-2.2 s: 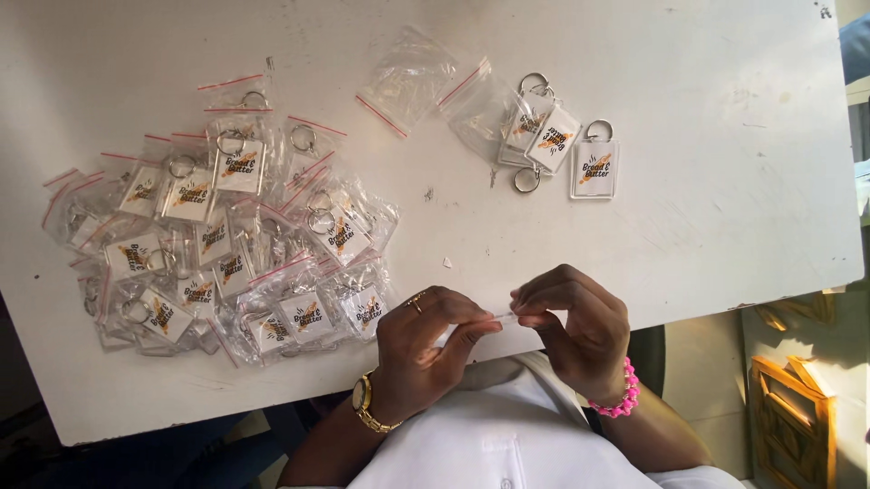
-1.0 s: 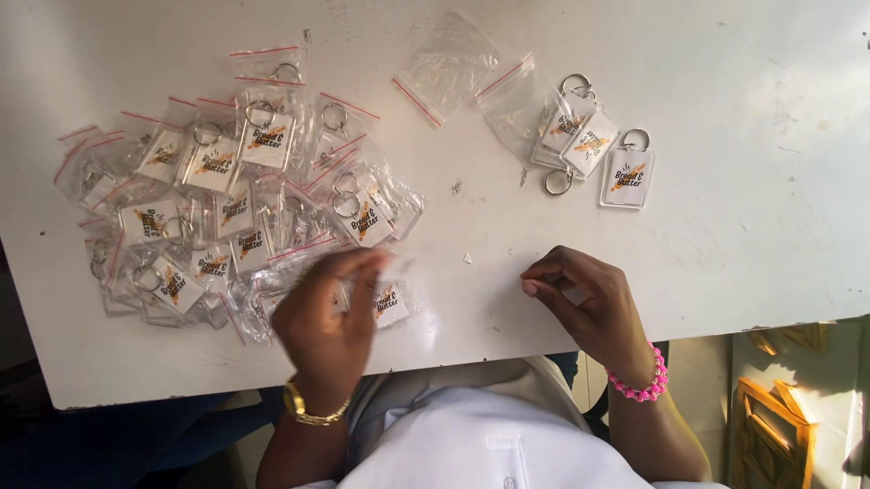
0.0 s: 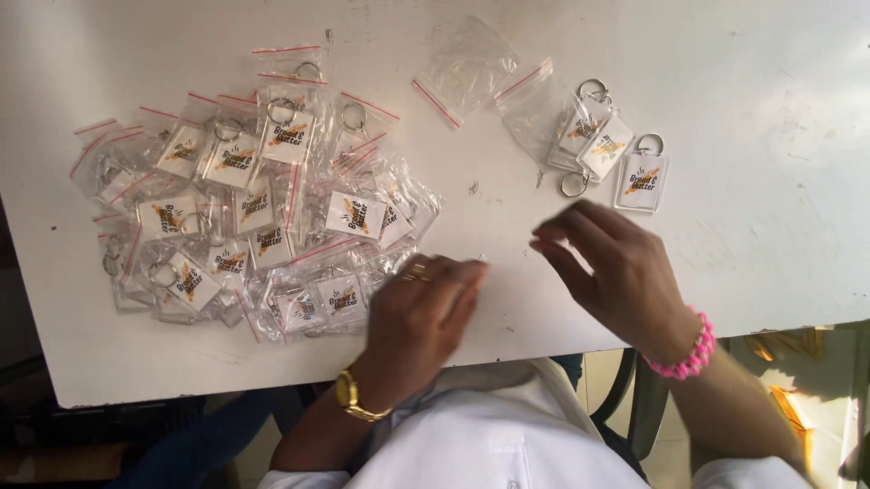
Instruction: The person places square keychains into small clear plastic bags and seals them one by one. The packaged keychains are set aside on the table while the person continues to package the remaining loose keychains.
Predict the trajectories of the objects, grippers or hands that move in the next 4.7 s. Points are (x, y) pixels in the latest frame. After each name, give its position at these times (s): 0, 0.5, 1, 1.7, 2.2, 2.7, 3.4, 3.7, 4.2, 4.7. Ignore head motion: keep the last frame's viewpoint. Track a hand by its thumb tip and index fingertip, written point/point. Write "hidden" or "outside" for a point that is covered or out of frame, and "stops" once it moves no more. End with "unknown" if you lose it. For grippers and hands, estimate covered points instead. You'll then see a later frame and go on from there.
clear zip bag with red strip: (465, 72) (470, 55) (460, 274) (457, 269) (488, 262) (481, 250) (495, 238) (471, 262) (484, 259) (492, 259)
square acrylic logo keychain: (642, 181) (642, 181) (642, 181) (642, 181) (642, 181) (642, 181) (642, 181) (642, 181) (653, 218) (551, 290)
left hand: (476, 281)/(486, 270) (468, 262)/(470, 250) (466, 272)/(472, 249) (463, 274)/(441, 260) (482, 277)/(486, 273) (468, 269)/(474, 264) (479, 271)/(483, 265) (465, 258)/(465, 266) (479, 261)/(475, 254) (488, 263)/(484, 262)
right hand: (540, 243)/(540, 236) (472, 107)/(460, 118) (502, 282)/(489, 276) (495, 280)/(501, 281) (474, 278)/(486, 277) (492, 263)/(500, 269) (494, 270)/(486, 275) (627, 190)/(632, 168) (636, 233)/(659, 195) (577, 300)/(581, 300)

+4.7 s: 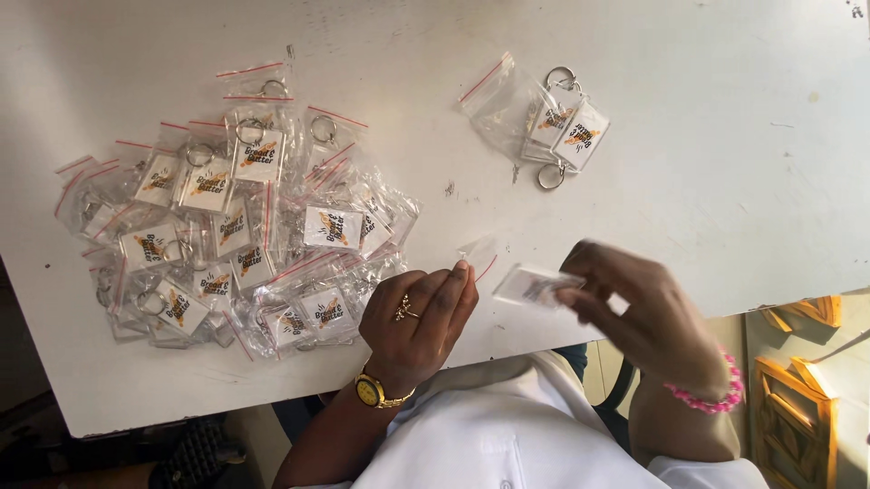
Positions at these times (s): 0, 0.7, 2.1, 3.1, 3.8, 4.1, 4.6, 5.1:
clear zip bag with red strip: (470, 264) (478, 277) (481, 279) (483, 273) (481, 292) (497, 283) (489, 308) (484, 310)
square acrylic logo keychain: (536, 288) (515, 296) (492, 296) (482, 291) (474, 298) (480, 289) (475, 315) (468, 323)
left hand: (469, 266)/(463, 267) (471, 276)/(474, 265) (484, 276)/(478, 262) (475, 285)/(472, 278) (476, 296)/(480, 295) (477, 306)/(480, 287) (481, 305)/(485, 303) (483, 306)/(490, 305)
right hand: (561, 297)/(567, 295) (537, 302)/(543, 326) (502, 300)/(531, 323) (489, 310)/(508, 303) (521, 277)/(521, 295) (547, 278)/(546, 304) (520, 288)/(520, 299) (501, 302)/(501, 298)

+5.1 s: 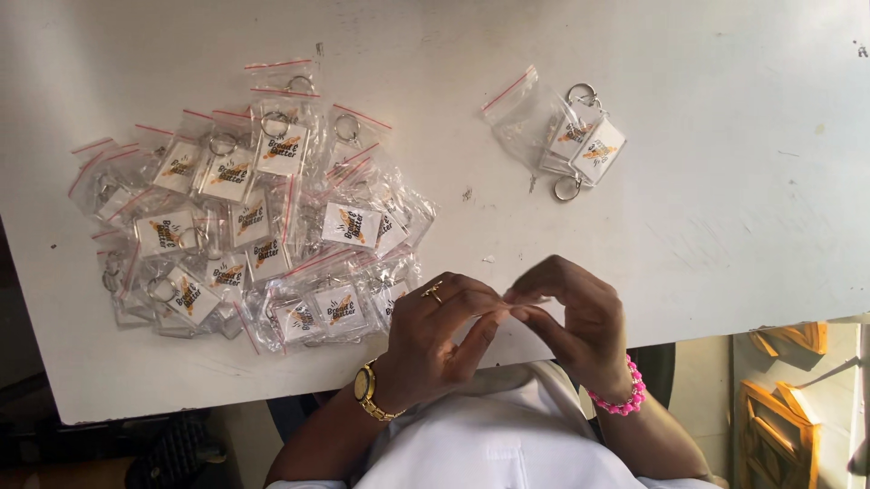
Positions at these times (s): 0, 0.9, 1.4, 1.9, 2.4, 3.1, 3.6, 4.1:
clear zip bag with red strip: (492, 315) (263, 265) (253, 244) stops
square acrylic logo keychain: (476, 326) (269, 269) (259, 248) stops
clear zip bag with red strip: (522, 117) (522, 117) (522, 117) (522, 117) (536, 106) (530, 257) (518, 234) (492, 262)
square acrylic logo keychain: (597, 151) (597, 151) (597, 151) (597, 151) (597, 151) (601, 161) (611, 262) (548, 292)
left hand: (497, 309)/(504, 308) (197, 261)/(202, 249) (164, 256)/(166, 238) (499, 301)/(508, 284) (504, 281)/(510, 263) (488, 271)/(488, 273) (491, 264)/(491, 265) (504, 280)/(494, 281)
right hand: (514, 306)/(513, 303) (524, 267)/(520, 272) (596, 255)/(589, 257) (586, 189)/(613, 138) (561, 106)/(571, 112) (616, 180)/(588, 140) (602, 267)/(605, 250) (493, 299)/(505, 278)

